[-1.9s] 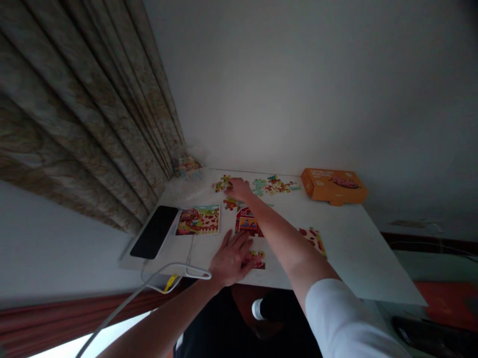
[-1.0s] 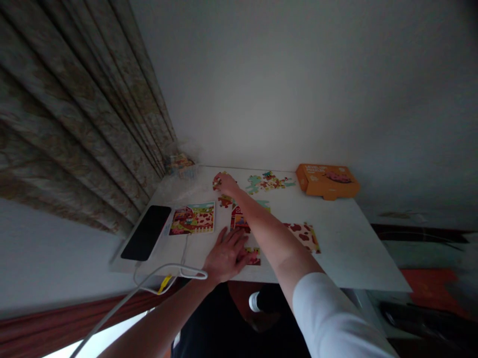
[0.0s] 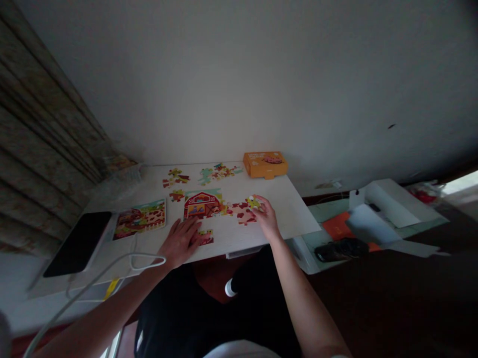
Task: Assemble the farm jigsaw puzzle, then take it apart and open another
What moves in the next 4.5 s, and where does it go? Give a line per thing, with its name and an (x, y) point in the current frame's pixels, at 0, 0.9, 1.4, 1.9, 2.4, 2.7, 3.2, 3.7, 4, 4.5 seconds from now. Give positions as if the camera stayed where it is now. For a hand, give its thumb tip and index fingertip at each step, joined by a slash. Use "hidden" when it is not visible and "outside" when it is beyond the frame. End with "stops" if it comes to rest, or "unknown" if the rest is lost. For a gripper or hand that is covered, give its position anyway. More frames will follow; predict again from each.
yellow-green puzzle piece with white and brown patches: (252, 202) (255, 196) (257, 191) stops
yellow-green and reddish-brown puzzle piece: (176, 195) (176, 195) (176, 195) (179, 194) (179, 194) (190, 205) (209, 221) (204, 227) stops
left hand: (199, 237)/(202, 225) (199, 237)/(203, 225) (186, 222)/(191, 212) (178, 201)/(180, 188) (180, 193)/(178, 187) (189, 209)/(182, 206) (209, 230)/(201, 230) (197, 240)/(199, 228) (200, 242)/(204, 232) (199, 242)/(204, 232)
right hand: (251, 208)/(255, 197) (258, 195)/(258, 193) (261, 194)/(259, 189) (260, 193)/(259, 191) (260, 191)/(261, 190) (263, 189)/(262, 190) (213, 227)/(217, 218) (211, 224)/(208, 218) (211, 224)/(205, 218) (206, 232)/(199, 229)

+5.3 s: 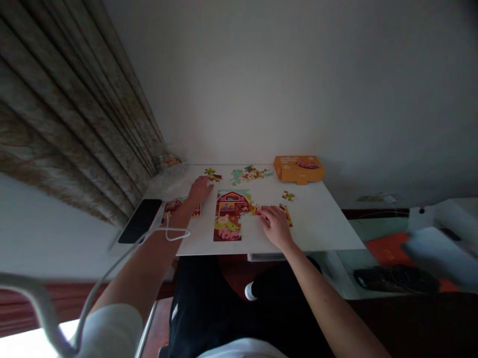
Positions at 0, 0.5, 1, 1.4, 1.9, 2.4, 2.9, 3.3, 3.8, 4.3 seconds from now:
cow-legs puzzle piece: (204, 180) (204, 180) (204, 179) (204, 179) (256, 204) (271, 207) (286, 210) (287, 205) (287, 206) (278, 231)
right hand: (259, 217)/(255, 214) (270, 211)/(270, 209) (270, 210)/(271, 208) (272, 209)/(273, 207) (276, 210)/(275, 206) (278, 212)/(277, 202) (287, 205)/(289, 205) (290, 205)/(291, 201) (291, 205)/(292, 206) (281, 230)/(281, 228)

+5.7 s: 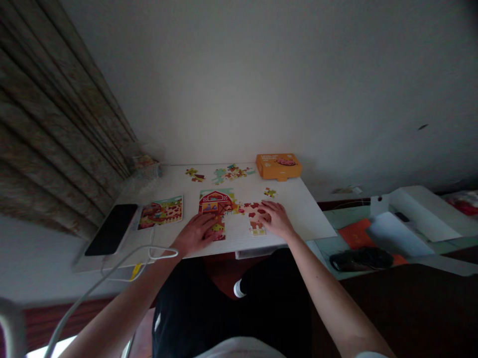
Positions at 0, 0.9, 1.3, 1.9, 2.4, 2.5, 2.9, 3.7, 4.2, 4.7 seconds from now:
farmer puzzle piece with teal overalls: (232, 168) (232, 167) (233, 166) (239, 182) (237, 219) (235, 220) (234, 224) (228, 219) stops
left hand: (215, 234)/(219, 221) (233, 169)/(231, 166) (235, 169)/(231, 162) (233, 182)/(230, 177) (233, 219)/(230, 209) (231, 220)/(229, 209) (231, 223)/(229, 212) (222, 234)/(225, 222) stops
right hand: (260, 215)/(258, 208) (257, 218)/(257, 207) (257, 217)/(257, 206) (260, 214)/(259, 205) (264, 213)/(263, 206) (259, 220)/(258, 214) (241, 233)/(235, 227) (236, 226)/(230, 222) (228, 230)/(223, 224) (238, 224)/(235, 219)

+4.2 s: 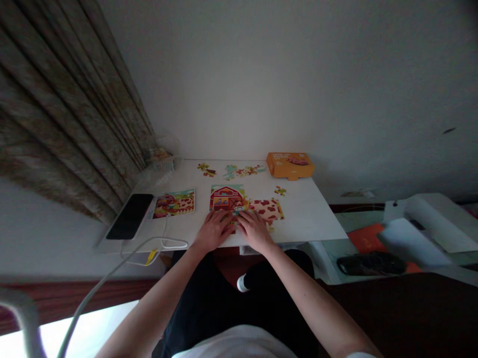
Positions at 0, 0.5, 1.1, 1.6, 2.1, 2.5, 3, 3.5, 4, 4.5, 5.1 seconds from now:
lime-green puzzle piece: (203, 167) (203, 167) (203, 167) (203, 167) (203, 167) (203, 167) (204, 166) (213, 163) (260, 191) (274, 196) (263, 191)
left hand: (232, 227)/(235, 218) (231, 227)/(235, 217) (232, 227)/(235, 217) (239, 200)/(242, 194) (235, 174)/(234, 170) (214, 174)/(205, 168) (205, 170)/(203, 163) (213, 162)/(208, 158) (255, 197)/(249, 197) (266, 211)/(263, 205) (270, 222)/(269, 215)
right hand: (239, 224)/(234, 218) (248, 219)/(245, 214) (280, 194)/(281, 188) (281, 193)/(280, 190) (280, 193)/(279, 188) (279, 194)/(279, 190) (280, 194)/(280, 190) (281, 192)/(281, 190) (284, 190)/(283, 192) (272, 197)/(272, 193) (261, 193)/(260, 190)

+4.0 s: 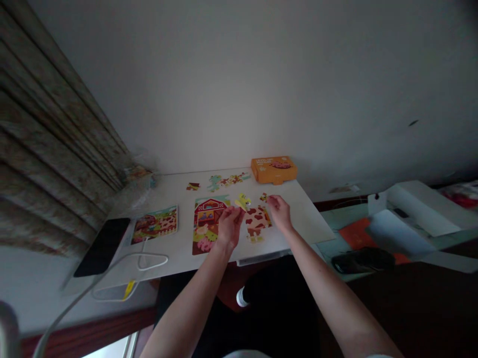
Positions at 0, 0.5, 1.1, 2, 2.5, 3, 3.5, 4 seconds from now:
lime-green puzzle piece: (243, 202) (257, 206) (248, 201) stops
left hand: (239, 209)/(233, 209) (252, 222)/(248, 216) (257, 232)/(256, 224) (257, 231)/(256, 222) (254, 221)/(256, 211) stops
right hand: (267, 197)/(267, 199) (256, 206)/(257, 202) (247, 202)/(246, 199) (274, 201)/(272, 199) (267, 203)/(267, 194) (265, 202)/(264, 193) (258, 198)/(259, 192) unknown

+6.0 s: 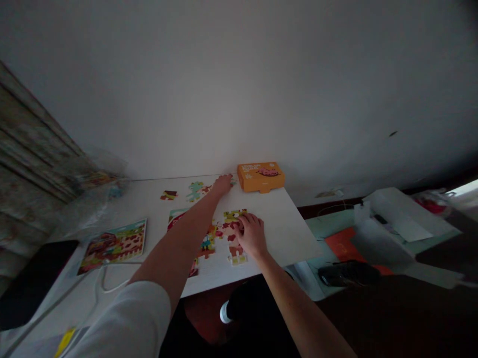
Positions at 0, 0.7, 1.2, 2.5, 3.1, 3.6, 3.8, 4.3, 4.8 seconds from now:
pale blue-green corner puzzle piece: (232, 181) (245, 190) (248, 216) (240, 203) stops
left hand: (232, 186)/(232, 177) (236, 191)/(235, 187) (238, 229)/(238, 218) (244, 245)/(242, 234) (243, 246)/(243, 233) (240, 245)/(243, 239) (225, 234)/(229, 231) (173, 199)/(165, 194) unknown
right hand: (236, 225)/(235, 220) (246, 216)/(249, 209) (245, 219)/(250, 224) (241, 206)/(240, 200) (241, 213)/(237, 209) (240, 217)/(234, 212) stops

